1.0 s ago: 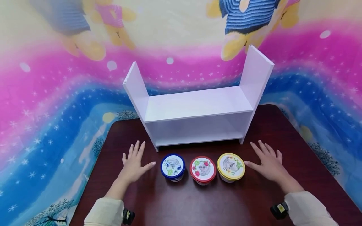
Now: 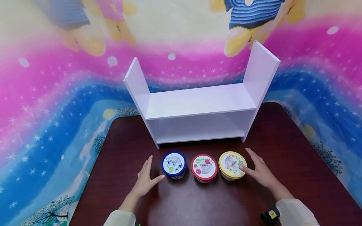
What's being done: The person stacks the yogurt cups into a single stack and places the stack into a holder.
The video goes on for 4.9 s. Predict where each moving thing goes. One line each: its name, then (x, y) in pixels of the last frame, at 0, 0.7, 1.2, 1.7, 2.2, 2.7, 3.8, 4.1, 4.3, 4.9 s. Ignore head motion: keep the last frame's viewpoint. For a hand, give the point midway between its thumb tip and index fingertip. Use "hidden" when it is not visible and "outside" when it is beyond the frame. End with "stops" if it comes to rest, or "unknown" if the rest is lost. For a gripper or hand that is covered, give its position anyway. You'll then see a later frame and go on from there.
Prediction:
yellow-lidded yogurt cup: (232, 166) (232, 166) (232, 166) (232, 166) (232, 165) (232, 166) (232, 166) (234, 164) (235, 162) (237, 159)
left hand: (159, 166) (164, 173) (167, 171) (169, 169) (170, 168) stops
right hand: (245, 158) (239, 164) (237, 166) (238, 166) (237, 166) (238, 166) (238, 166) (240, 164) (241, 162) (243, 159)

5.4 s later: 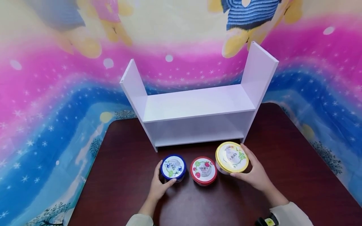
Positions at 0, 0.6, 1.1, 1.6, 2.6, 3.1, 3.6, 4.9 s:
yellow-lidded yogurt cup: (231, 158) (220, 159) (208, 160) (197, 158) (184, 158) (179, 159) (176, 159) (171, 160)
blue-lidded yogurt cup: (173, 168) (173, 168) (173, 168) (173, 168) (171, 170) (171, 172) (171, 175) (173, 177)
right hand: (239, 159) (227, 160) (215, 160) (203, 157) (188, 157) (185, 157) (181, 158) (176, 158)

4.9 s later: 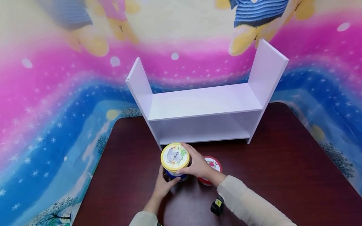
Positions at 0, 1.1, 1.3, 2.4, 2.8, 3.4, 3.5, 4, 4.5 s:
right hand: (180, 157) (187, 159) (192, 159) (214, 161) (217, 163) (218, 168) (217, 168) (215, 170) (214, 170)

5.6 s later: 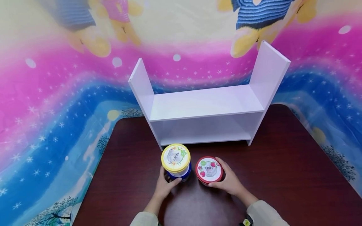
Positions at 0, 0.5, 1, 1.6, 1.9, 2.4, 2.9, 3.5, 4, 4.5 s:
red-lidded yogurt cup: (209, 171) (210, 169) (210, 167) (210, 164) (211, 163) (208, 161) (203, 158) (198, 153) (189, 149) (181, 148)
right hand: (214, 171) (216, 169) (216, 167) (217, 164) (217, 163) (215, 160) (211, 158) (205, 152) (196, 147) (187, 146)

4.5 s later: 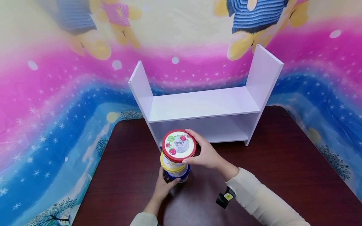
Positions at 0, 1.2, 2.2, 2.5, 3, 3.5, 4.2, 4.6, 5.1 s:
red-lidded yogurt cup: (179, 148) (171, 148) stops
right hand: (186, 145) (177, 144) (177, 143) (179, 144) (188, 150) (192, 159) (194, 164) (191, 165) (187, 166)

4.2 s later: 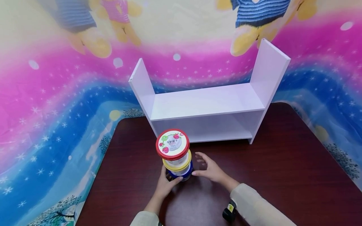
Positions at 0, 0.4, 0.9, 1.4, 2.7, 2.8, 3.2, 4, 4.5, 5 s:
left hand: (177, 169) (177, 169) (176, 169) (176, 170) (167, 166) (163, 161) (145, 133) (134, 88) (136, 81) (136, 81)
right hand: (196, 163) (193, 164) (189, 165) (188, 165) (182, 167) (182, 167) (183, 166) (184, 172) (186, 172) (188, 171)

